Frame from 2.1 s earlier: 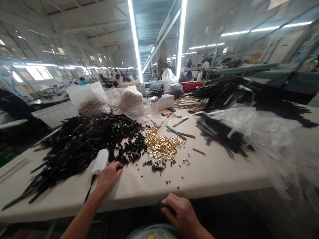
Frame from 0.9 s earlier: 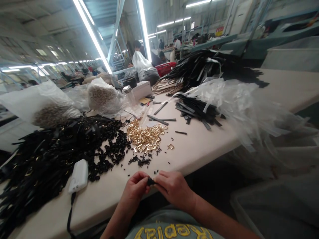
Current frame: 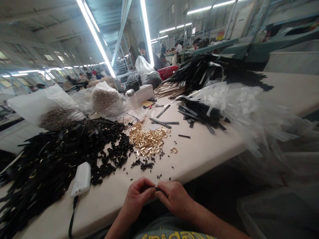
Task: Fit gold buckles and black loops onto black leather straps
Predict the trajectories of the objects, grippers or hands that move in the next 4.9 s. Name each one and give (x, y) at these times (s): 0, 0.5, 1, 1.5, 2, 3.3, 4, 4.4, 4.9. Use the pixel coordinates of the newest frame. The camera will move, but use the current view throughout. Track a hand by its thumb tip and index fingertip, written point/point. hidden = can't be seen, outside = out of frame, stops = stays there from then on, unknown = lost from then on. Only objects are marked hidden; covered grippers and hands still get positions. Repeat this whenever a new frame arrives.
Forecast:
black leather strap: (156, 189) (157, 191) (163, 192) (168, 181) (173, 169) (169, 173) (168, 174) (167, 175) (164, 172)
gold buckle: (174, 151) (174, 151) (175, 149) (173, 153) (169, 158) (157, 166) (165, 170) (162, 174) (167, 175)
left hand: (155, 188)/(152, 189) (149, 163)/(148, 161) (175, 152)/(176, 149) (175, 151)/(175, 150) (169, 155)/(166, 154) (153, 165)/(151, 162) (161, 164)/(162, 165) (162, 170)/(161, 166) (168, 173)/(165, 170)
right hand: (156, 192)/(158, 195) (163, 195)/(162, 202) (169, 197)/(167, 204) (171, 187)/(170, 192) (173, 173)/(173, 178) (169, 175)/(167, 179) (168, 176)/(167, 182) (167, 179)/(166, 184) (166, 182)/(168, 188)

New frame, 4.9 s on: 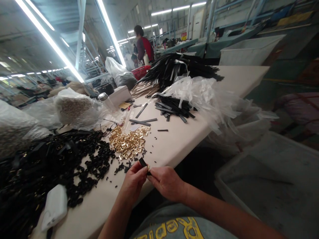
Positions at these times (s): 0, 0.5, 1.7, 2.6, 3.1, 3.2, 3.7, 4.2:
black leather strap: (146, 168) (145, 170) (149, 176) (147, 171) (148, 173) (148, 174) (146, 171) (147, 169)
left hand: (148, 168)/(147, 166) (143, 170)/(142, 166) (146, 172)/(145, 171) (149, 176)/(145, 176) (149, 177)/(147, 178) (147, 176)/(145, 176) (145, 174)/(145, 178) (148, 175)/(148, 182)
right hand: (148, 177)/(152, 182) (149, 177)/(154, 186) (151, 181)/(156, 186) (152, 179)/(158, 186) (152, 180)/(160, 187) (152, 180)/(159, 187) (152, 177)/(156, 184) (150, 176)/(154, 182)

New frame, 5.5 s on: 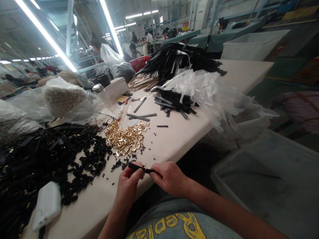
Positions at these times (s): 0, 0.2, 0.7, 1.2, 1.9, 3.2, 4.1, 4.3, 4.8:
black leather strap: (142, 169) (142, 168) (140, 167) (141, 168) (144, 170) (146, 180) (122, 138) (120, 136) (115, 119)
gold buckle: (144, 169) (149, 170) (147, 172) (147, 170) (149, 175) (145, 177) (120, 133) (119, 134) (117, 121)
left hand: (142, 170)/(142, 166) (146, 172)/(146, 167) (144, 170)/(144, 168) (141, 169)/(139, 168) (146, 173)/(143, 172) (143, 181)/(143, 178) (122, 143)/(125, 143) (123, 141)/(126, 141) (119, 140)/(121, 138)
right hand: (151, 174)/(153, 177) (150, 174)/(150, 179) (149, 175)/(151, 180) (148, 175)/(149, 179) (150, 178)/(150, 185) (149, 177)/(158, 180) (121, 147)/(121, 144) (120, 142)/(120, 142) (121, 128)/(123, 131)

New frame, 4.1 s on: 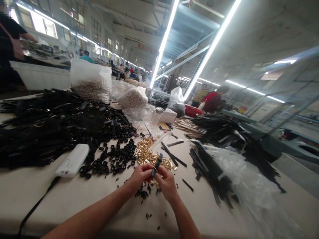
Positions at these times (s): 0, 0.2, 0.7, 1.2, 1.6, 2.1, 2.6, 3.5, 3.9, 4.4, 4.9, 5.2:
black leather strap: (157, 166) (157, 163) (161, 144) (159, 148) (155, 149) (157, 149) (155, 150) (155, 150) (155, 150) (148, 156) stops
gold buckle: (159, 161) (158, 160) (161, 147) (159, 152) (156, 153) (157, 152) (155, 153) (155, 153) (155, 153) (149, 160) (150, 159) (147, 159)
small black loop: hidden hidden hidden hidden hidden hidden hidden hidden (93, 175) (116, 168) (146, 162) (145, 163)
left hand: (155, 171)/(155, 172) (156, 170)/(156, 171) (153, 165)/(153, 163) (136, 155)/(134, 157) (133, 164)/(134, 167) (139, 158)/(139, 159) (118, 158)/(118, 160) (91, 179)/(92, 165) (93, 180)/(96, 169) (116, 169)/(116, 168) (146, 162)/(146, 161) (146, 163)/(144, 161)
right hand: (153, 174)/(152, 169) (155, 169)/(152, 167) (160, 156)/(157, 158) (159, 160)/(158, 162) (157, 163)/(155, 165) (157, 162)/(156, 164) (156, 163)/(154, 166) (155, 162)/(154, 164) (155, 163)/(154, 163) (150, 169)/(149, 171) stops

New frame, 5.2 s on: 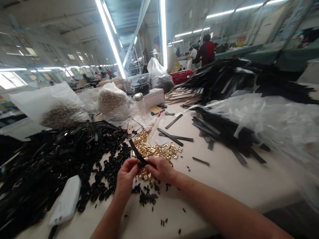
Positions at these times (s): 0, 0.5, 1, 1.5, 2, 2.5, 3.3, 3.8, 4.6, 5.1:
black leather strap: (139, 155) (139, 156) (140, 159) (144, 158) (146, 156) (147, 159) (148, 156) (148, 157) (148, 155) (152, 155)
gold buckle: (141, 159) (142, 160) (142, 161) (145, 154) (147, 150) (149, 153) (149, 153) (149, 153) (148, 150) hidden
right hand: (146, 166)/(147, 169) (147, 166)/(147, 169) (146, 168)/(149, 170) (143, 167)/(141, 162) (144, 166)/(141, 161) (143, 167)/(142, 163) (145, 164)/(145, 164) (143, 168)/(143, 162) (143, 169)/(142, 164) (146, 162)/(148, 163)

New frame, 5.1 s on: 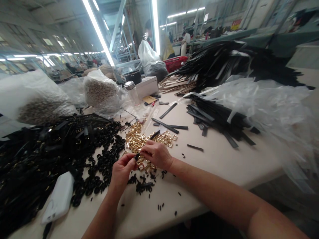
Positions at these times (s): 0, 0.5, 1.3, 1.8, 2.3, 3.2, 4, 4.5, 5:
black leather strap: (146, 145) (149, 145) (146, 146) (148, 145) (149, 144) (147, 144) (142, 144) (130, 151) (128, 152)
left hand: (137, 160)/(136, 156) (135, 158)/(134, 156) (134, 159)/(134, 158) (135, 157)/(133, 156) (133, 157)/(132, 154) (135, 157)/(134, 155) (128, 151)/(132, 151) (126, 151)/(130, 148) (130, 153)/(130, 153)
right hand: (140, 153)/(142, 153) (137, 158)/(137, 153) (137, 159)/(139, 158) (138, 157)/(142, 157) (138, 158)/(142, 158) (138, 158)/(140, 155) (147, 158)/(139, 158) (141, 178)/(133, 177) (139, 174)/(132, 178)

